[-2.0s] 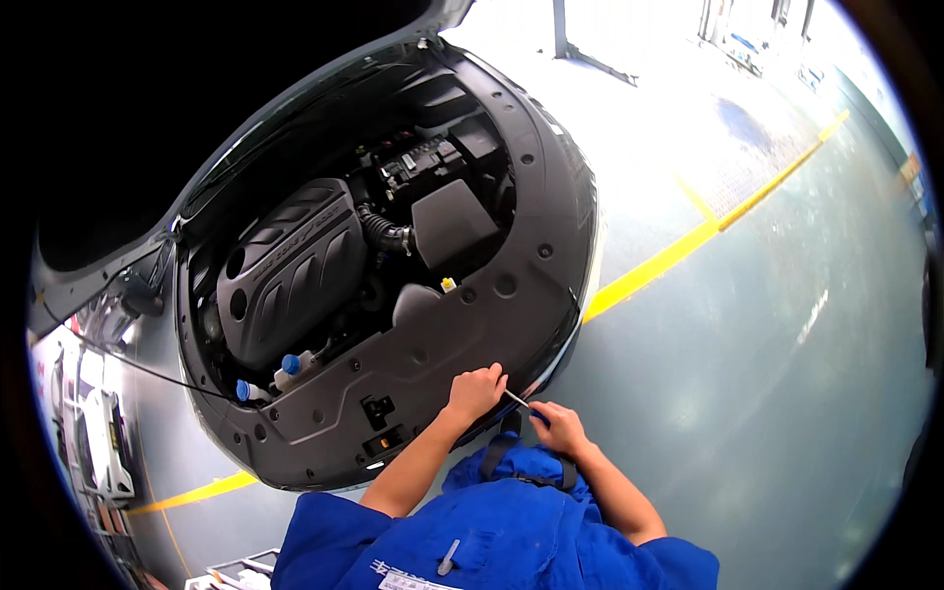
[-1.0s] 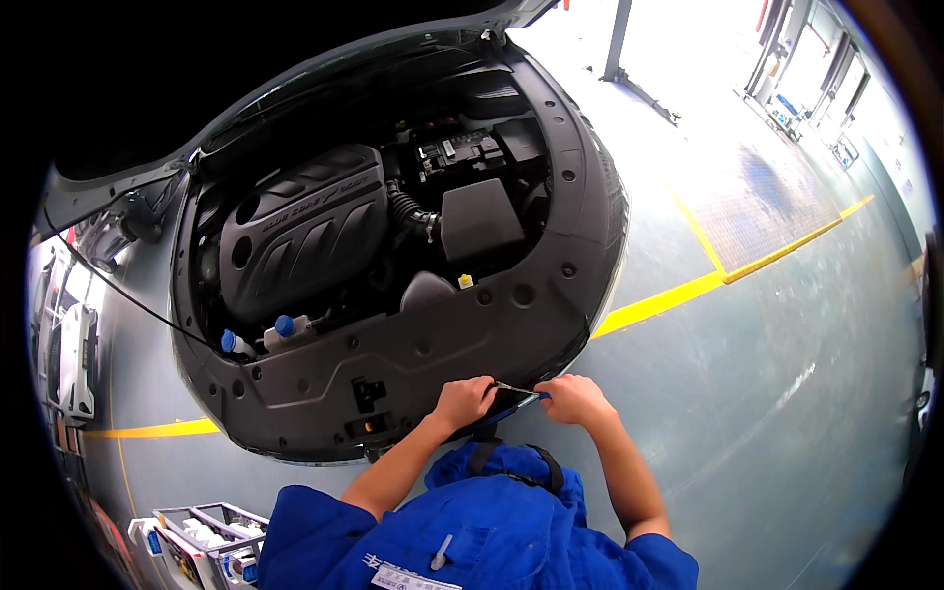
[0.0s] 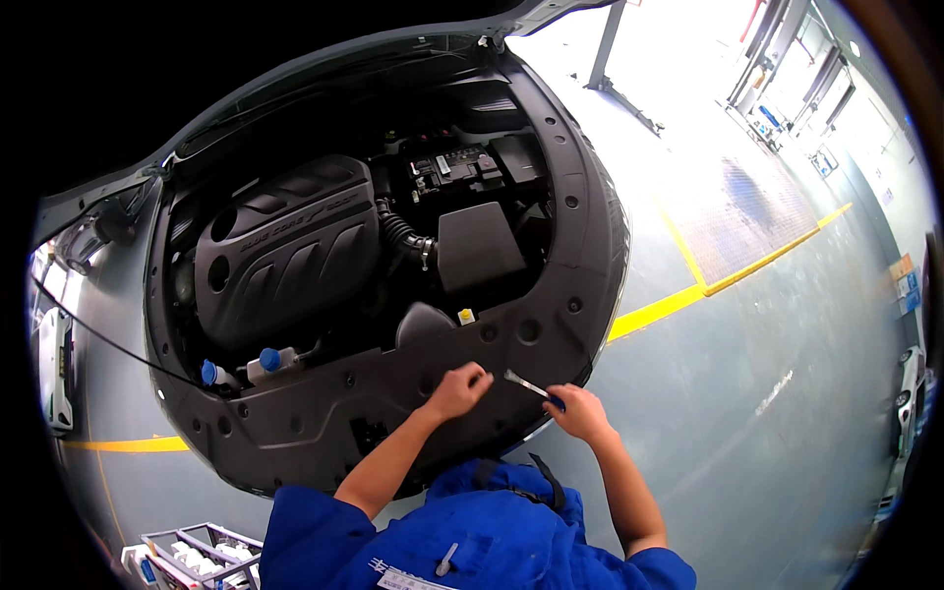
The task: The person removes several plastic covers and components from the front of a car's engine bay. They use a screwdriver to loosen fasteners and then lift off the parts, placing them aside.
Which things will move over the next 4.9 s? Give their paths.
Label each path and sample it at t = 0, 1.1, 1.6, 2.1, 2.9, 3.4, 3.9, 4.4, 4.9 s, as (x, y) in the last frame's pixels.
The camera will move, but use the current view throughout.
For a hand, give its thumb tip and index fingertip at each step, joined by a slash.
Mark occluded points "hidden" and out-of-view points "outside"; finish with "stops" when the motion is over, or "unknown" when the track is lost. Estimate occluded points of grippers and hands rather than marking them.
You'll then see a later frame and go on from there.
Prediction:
blue-handled clip pry tool: (540, 391) (555, 364) (590, 323) (577, 348) (576, 546) (554, 570) outside outside (528, 582)
bunch of black plastic clips: (475, 379) (493, 330) hidden hidden (462, 454) (470, 583) outside outside outside
left hand: (492, 378)/(483, 380) (507, 327)/(507, 329) (570, 297)/(571, 295) (573, 306)/(565, 306) (468, 437)/(477, 441) (479, 575)/(480, 572) outside outside outside
right hand: (545, 406)/(547, 393) (559, 382)/(560, 367) (599, 341)/(597, 340) (576, 366)/(579, 351) (569, 541)/(564, 545) (547, 570)/(545, 573) outside outside (537, 587)/(538, 586)

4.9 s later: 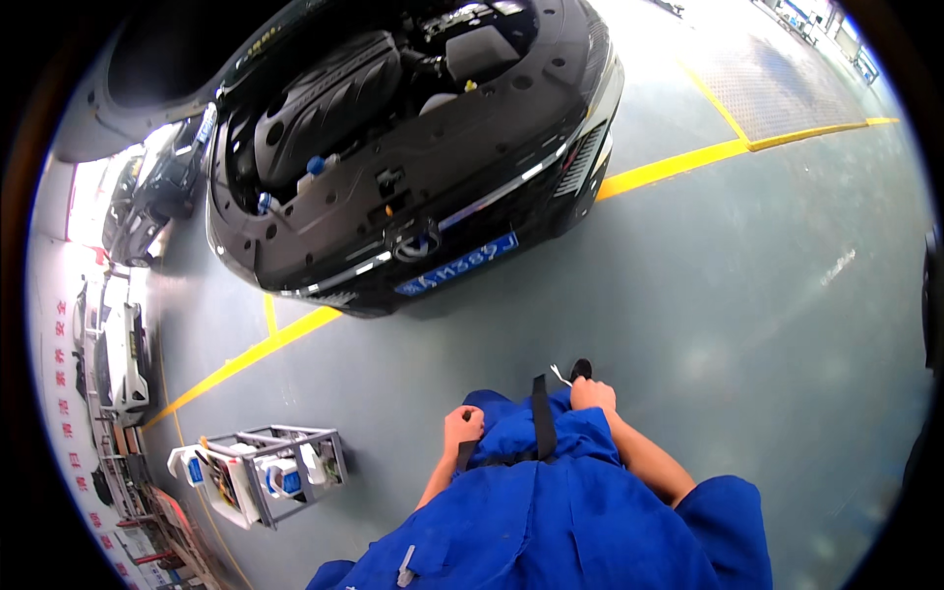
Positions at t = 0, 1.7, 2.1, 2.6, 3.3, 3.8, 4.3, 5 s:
blue-handled clip pry tool: (568, 382) (534, 273) (590, 300) (542, 418) (268, 467) (220, 382) (213, 357) (233, 368)
bunch of black plastic clips: (468, 416) hidden hidden hidden (277, 458) (209, 455) (200, 482) hidden
left hand: (477, 412)/(481, 416) (565, 88)/(548, 81) (571, 95)/(559, 99) (622, 293)/(612, 296) (278, 470)/(273, 462) (206, 456)/(205, 453) (193, 493)/(199, 488) (196, 390)/(197, 388)
right hand: (578, 389)/(581, 393) (534, 271)/(535, 272) (575, 289)/(574, 292) (535, 399)/(532, 404) (270, 462)/(272, 459) (220, 391)/(224, 389) (212, 362)/(215, 363) (231, 374)/(235, 379)

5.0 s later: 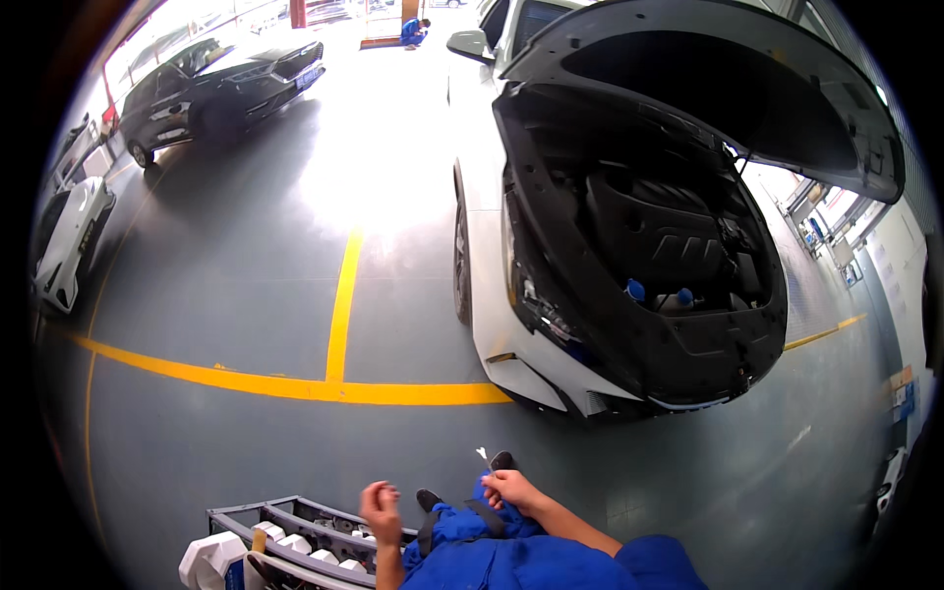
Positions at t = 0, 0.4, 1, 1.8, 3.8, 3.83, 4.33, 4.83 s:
blue-handled clip pry tool: (488, 469) (530, 436) (621, 518) (708, 511) (778, 274) stops
left hand: (382, 492)/(384, 488) (480, 470)/(473, 460) (664, 386)/(671, 367) (735, 351)/(735, 330) (759, 296)/(753, 306) stops
right hand: (486, 477)/(485, 485) (523, 450)/(520, 449) (611, 518)/(613, 519) (699, 508)/(698, 509) (780, 281)/(778, 274) stops

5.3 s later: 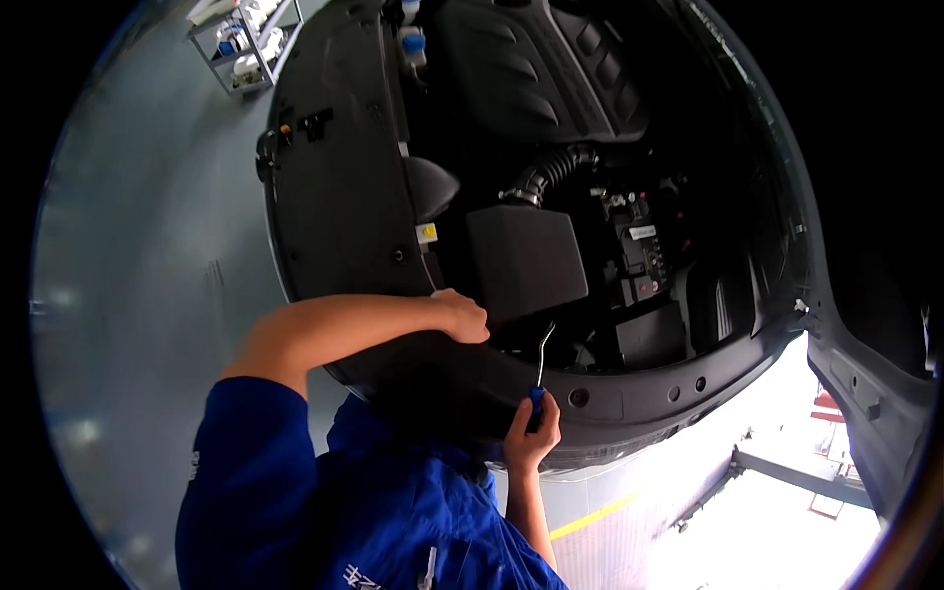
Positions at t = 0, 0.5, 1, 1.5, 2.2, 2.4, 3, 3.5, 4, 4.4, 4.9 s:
blue-handled clip pry tool: (538, 386) (538, 399) (528, 401) (531, 390) (533, 387) (536, 390) (517, 416) (514, 438) (497, 410) (507, 405) (517, 454)
left hand: (482, 330)/(463, 332) (474, 335)/(445, 344) (472, 334)/(443, 340) (475, 330)/(445, 337) (492, 355)/(446, 341) (486, 355)/(447, 339) (487, 354)/(452, 337) (486, 354)/(452, 336) (490, 351)/(465, 332) (403, 410)/(425, 383) (422, 407)/(454, 381)
right hand: (526, 401)/(542, 391) (524, 405)/(536, 397) (535, 416)/(542, 398) (547, 404)/(545, 387) (533, 392)/(550, 385) (537, 399)/(553, 391) (515, 425)/(535, 416) (514, 449)/(532, 443) (465, 417)/(470, 418) (472, 415)/(479, 416) (482, 453)/(487, 459)

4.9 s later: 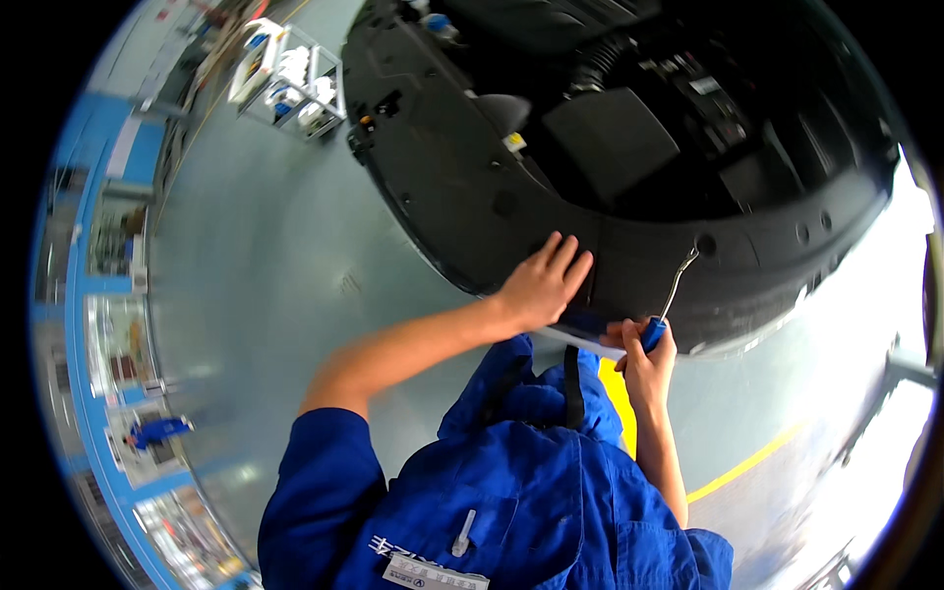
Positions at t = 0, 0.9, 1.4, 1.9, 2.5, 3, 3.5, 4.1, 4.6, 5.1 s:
blue-handled clip pry tool: (662, 317) (508, 314) (510, 308) (508, 314) (481, 353) (406, 270) (349, 125) (337, 67) (309, 37) (338, 2)
left hand: (561, 295)/(584, 253) (569, 286)/(601, 243) (570, 285)/(601, 242) (574, 280)/(609, 240) (507, 300)/(511, 272) (343, 363)/(343, 364) (347, 318)/(351, 320) (295, 165)/(299, 167) (310, 41)/(319, 40) (331, 7)/(337, 6)
right hand: (627, 323)/(633, 330) (509, 338)/(516, 323) (507, 336)/(517, 315) (515, 340)/(522, 311) (481, 369)/(492, 348) (403, 287)/(418, 276) (342, 138)/(353, 135) (328, 77)/(338, 74) (301, 47)/(308, 36) (366, 4)/outside

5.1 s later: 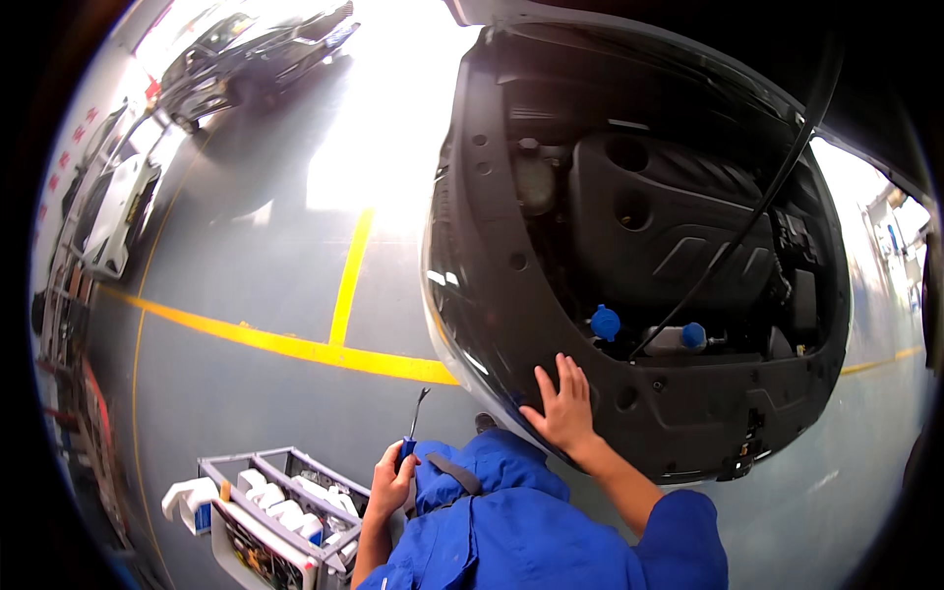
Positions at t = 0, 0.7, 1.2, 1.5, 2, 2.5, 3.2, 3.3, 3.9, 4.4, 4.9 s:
blue-handled clip pry tool: (410, 438) (448, 359) (484, 324) (527, 300) (588, 294) (591, 309) (588, 302) (589, 288) (558, 356) (555, 372) (521, 480)
left hand: (415, 455)/(415, 445) (434, 367)/(447, 358) (468, 327)/(480, 322) (510, 306)/(519, 303) (574, 304)/(578, 291) (576, 316)/(579, 300) (575, 309)/(579, 299) (574, 300)/(579, 293) (549, 360)/(553, 370) (555, 362)/(552, 377) (564, 367)/(568, 371)
right hand: (527, 405)/(542, 369) (530, 387)/(536, 384) (574, 347)/(595, 342) (565, 347)/(597, 357) (569, 357)/(590, 348) (569, 362)/(594, 347) (581, 368)/(605, 341) (578, 364)/(604, 342) (609, 389)/(618, 392) (548, 382)/(554, 374) (509, 482)/(519, 485)

